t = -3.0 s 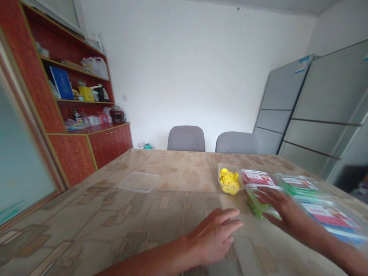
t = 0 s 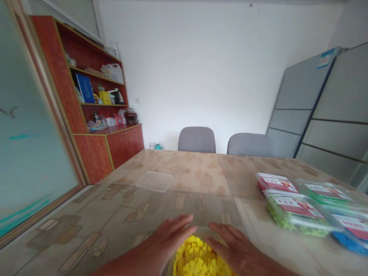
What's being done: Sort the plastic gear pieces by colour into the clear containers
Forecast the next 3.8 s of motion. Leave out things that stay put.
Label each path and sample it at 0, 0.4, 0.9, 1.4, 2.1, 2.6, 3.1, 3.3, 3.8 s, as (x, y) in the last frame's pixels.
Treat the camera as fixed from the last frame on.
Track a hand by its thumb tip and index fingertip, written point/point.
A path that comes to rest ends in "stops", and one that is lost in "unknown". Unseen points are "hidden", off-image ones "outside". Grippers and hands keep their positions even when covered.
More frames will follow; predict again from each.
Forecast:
clear plastic lid: (155, 181) (155, 181) (153, 187) (145, 197) (184, 204) (200, 236) (204, 250) stops
left hand: (183, 267)/(196, 227) (149, 199)/(159, 193) (154, 201)/(159, 201) (149, 209)/(150, 208) (173, 218)/(170, 222) unknown
right hand: (215, 274)/(201, 240) outside/(202, 241) (224, 245)/(212, 224) (228, 226)/(220, 225) (229, 219)/(219, 210) (220, 228)/(215, 218) (224, 230)/(223, 243) (222, 227)/(225, 246) (223, 222)/(229, 241)

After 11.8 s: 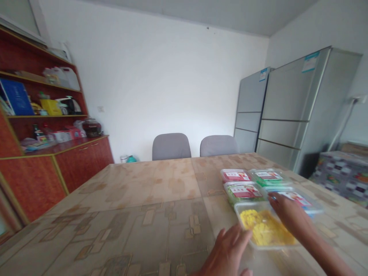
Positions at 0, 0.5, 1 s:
left hand: outside/(250, 232) (249, 274)/(261, 248) (241, 263)/(260, 247)
right hand: (270, 198)/(266, 197) (263, 196)/(256, 195) (254, 198)/(247, 200)

